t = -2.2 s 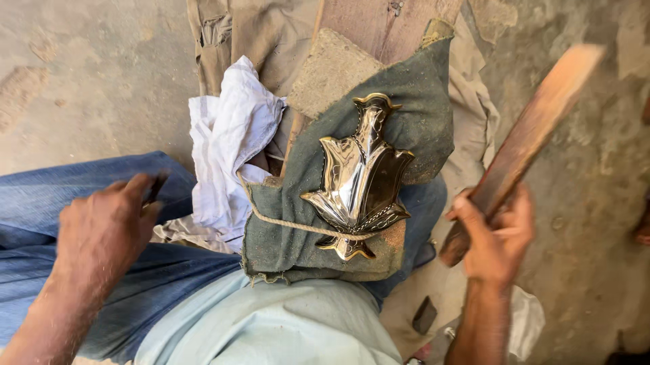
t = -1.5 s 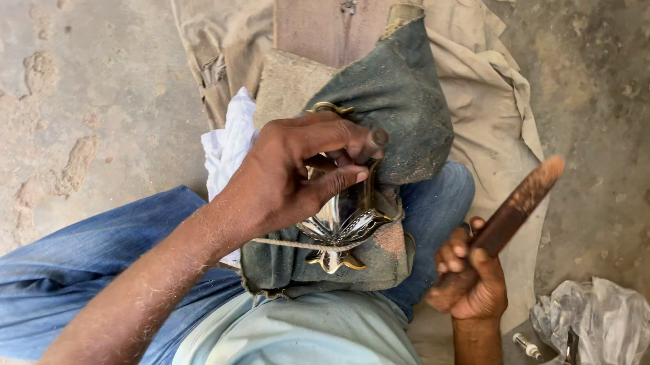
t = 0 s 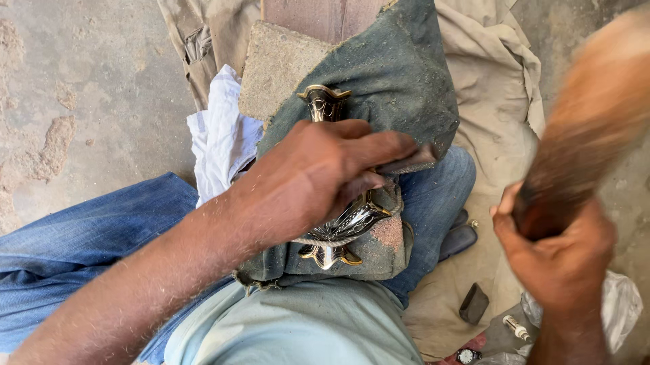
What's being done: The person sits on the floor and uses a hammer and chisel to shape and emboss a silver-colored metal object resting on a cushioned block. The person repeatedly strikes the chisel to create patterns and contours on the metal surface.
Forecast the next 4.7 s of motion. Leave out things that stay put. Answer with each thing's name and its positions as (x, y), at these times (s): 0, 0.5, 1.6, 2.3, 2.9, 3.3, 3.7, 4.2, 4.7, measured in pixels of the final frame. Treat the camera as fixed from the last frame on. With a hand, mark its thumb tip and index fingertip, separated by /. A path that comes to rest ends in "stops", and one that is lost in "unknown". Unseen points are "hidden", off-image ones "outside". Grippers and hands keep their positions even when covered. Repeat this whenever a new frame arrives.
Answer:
wooden mallet stick: (579, 132) (552, 251) (523, 98) (482, 252) (481, 254) (496, 232) (504, 241) (450, 242) (528, 153)
small metal chisel: (398, 164) (392, 161) (384, 159) (419, 226) (411, 234) (412, 215) (405, 197) (404, 206) (385, 164)
left hand: (390, 180)/(420, 145) (378, 182)/(406, 147) (365, 188)/(385, 143) (391, 202)/(430, 214) (396, 220)/(425, 229) (387, 200)/(435, 205) (382, 190)/(430, 186) (389, 190)/(429, 193) (368, 184)/(391, 148)
right hand: (502, 212)/(520, 194) (458, 231)/(487, 230) (490, 178)/(502, 149) (442, 245)/(462, 243) (441, 244)/(460, 238) (425, 240)/(447, 228) (422, 269)/(444, 251) (421, 267)/(437, 260) (481, 225)/(510, 192)

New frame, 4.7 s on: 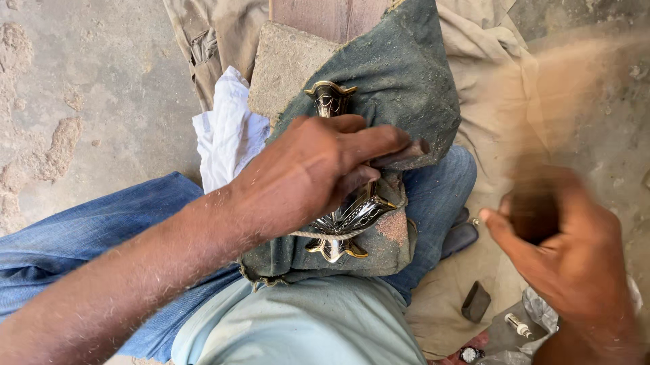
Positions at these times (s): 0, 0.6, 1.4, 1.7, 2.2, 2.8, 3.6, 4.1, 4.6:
wooden mallet stick: (538, 147) (508, 80) (599, 68) (570, 183) (507, 244) (479, 230) (602, 107) (573, 75) (635, 85)
small metal chisel: (396, 157) (364, 146) (347, 125) (426, 163) (437, 185) (438, 205) (410, 135) (378, 122) (349, 116)
left hand: (378, 177)/(402, 142) (360, 175)/(361, 129) (363, 164)/(350, 130) (405, 182)/(447, 144) (427, 170)/(467, 170) (425, 181)/(435, 191) (398, 161)/(423, 115) (374, 158)/(375, 113) (367, 146)/(335, 129)
right hand: (491, 220)/(519, 186) (495, 156)/(500, 108) (518, 132)/(550, 95) (480, 246)/(520, 197) (432, 266)/(451, 256) (431, 249)/(452, 244) (513, 171)/(583, 95) (511, 139)/(519, 115) (538, 140)/(537, 114)

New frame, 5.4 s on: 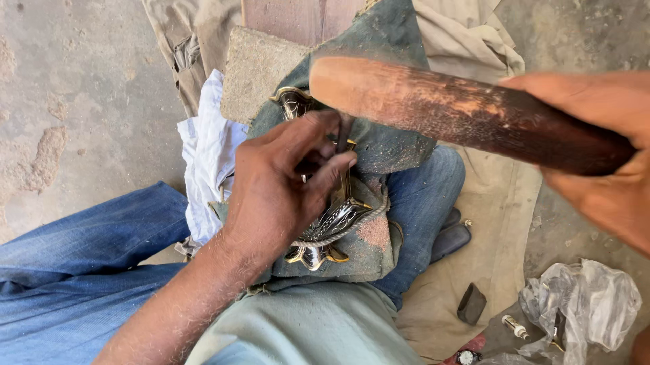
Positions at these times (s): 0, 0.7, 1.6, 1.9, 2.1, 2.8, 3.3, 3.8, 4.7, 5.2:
wooden mallet stick: (467, 112) (480, 123) (517, 205) (449, 212) (451, 221) (555, 186) (432, 93) (455, 129) (534, 182) (454, 220)
small metal chisel: (343, 134) (358, 130) (405, 172) (404, 191) (408, 196) (321, 147) (325, 152) (373, 139) (402, 163) (415, 185)
left hand: (349, 162)/(337, 124) (353, 163)/(349, 128) (377, 167)/(414, 156) (380, 173)/(416, 181) (378, 177)/(420, 189) (343, 171)/(317, 153) (343, 168)/(324, 146) (364, 168)/(372, 127) (377, 173)/(411, 149) (399, 171)/(397, 179)
right hand: (499, 132)/(485, 87) (503, 180)/(497, 117) (434, 236)/(461, 225) (411, 241)/(427, 233) (421, 245)/(434, 237) (472, 221)/(515, 173) (510, 166)/(511, 96) (481, 172)/(493, 125) (453, 231)/(471, 225) (420, 254)/(443, 233)

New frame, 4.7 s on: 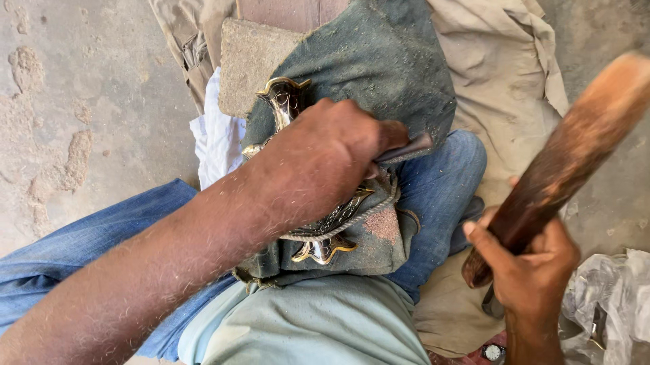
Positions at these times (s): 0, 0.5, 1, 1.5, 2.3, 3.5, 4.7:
wooden mallet stick: (559, 167) (470, 211) (461, 201) (449, 229) (429, 57) (491, 207) (453, 106)
small metal chisel: (400, 154) (416, 177) (411, 169) (405, 189) (310, 125) (399, 152) (355, 121)
left hand: (374, 166)/(409, 138) (398, 162)/(398, 170) (378, 161)/(398, 161) (387, 156)/(407, 171) (332, 148)/(302, 144) (376, 159)/(421, 135) (347, 147)/(354, 108)
right hand: (466, 223)/(486, 217) (433, 247)/(458, 225) (439, 244)/(461, 225) (427, 260)/(446, 249) (503, 114)/(513, 31) (435, 252)/(463, 224) (503, 147)/(519, 81)

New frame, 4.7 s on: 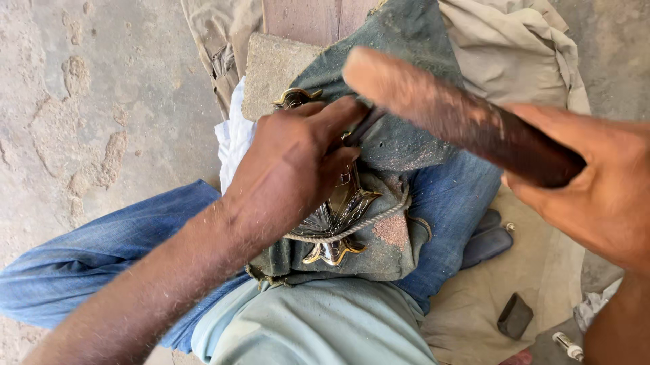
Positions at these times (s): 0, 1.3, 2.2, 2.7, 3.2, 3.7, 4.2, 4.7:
wooden mallet stick: (462, 117) (453, 68) hidden hidden hidden hidden hidden hidden
small metal chisel: (363, 128) (312, 156) (300, 250) hidden hidden hidden (265, 198) hidden
shiny tulip-shaped metal vase: (323, 187) (323, 187) (323, 187) (339, 199) (338, 198) (339, 196) (343, 195) (358, 195)
thin rope loop: (329, 239) (329, 239) (329, 239) (329, 239) (379, 220) (349, 239) (339, 244) (339, 244)
left hand: (354, 153)/(362, 115) (334, 166)/(310, 171) (304, 254)/(297, 212) (301, 243)/(300, 204) (328, 242)/(335, 212) (322, 244)/(319, 210) (277, 195)/(280, 174) (305, 129)/(296, 105)
right hand: (512, 159)/(529, 94) (482, 174)/(496, 78) (418, 223)/(422, 189) (392, 226)/(404, 197) (459, 201)/(457, 187) (388, 240)/(395, 215) (404, 227)/(402, 207) (413, 232)/(413, 213)

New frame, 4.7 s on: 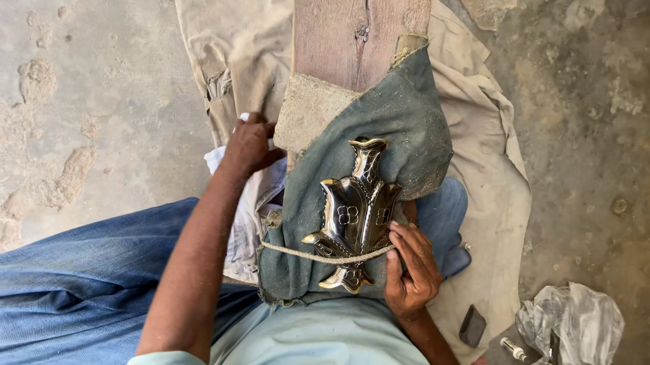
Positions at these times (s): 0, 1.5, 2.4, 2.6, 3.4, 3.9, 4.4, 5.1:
wooden mallet stick: hidden hidden (514, 272) (485, 279) (527, 248) (488, 317) (472, 282) (474, 232)
small metal chisel: hidden (297, 177) (432, 208) (432, 217) (426, 207) (422, 241) (424, 221) (411, 185)
left hand: (281, 153)/(273, 130) (288, 195)/(292, 180) (413, 222)/(461, 201) (401, 218)/(438, 212) (395, 185)/(437, 190) (413, 215)/(436, 235) (403, 213)/(450, 217) (398, 192)/(429, 172)
right hand: (392, 250)/(394, 234) (415, 288)/(427, 252) (441, 291)/(467, 272) (426, 291)/(446, 280) (454, 274)/(468, 266) (423, 289)/(439, 289) (420, 299)/(439, 289) (460, 273)/(483, 253)

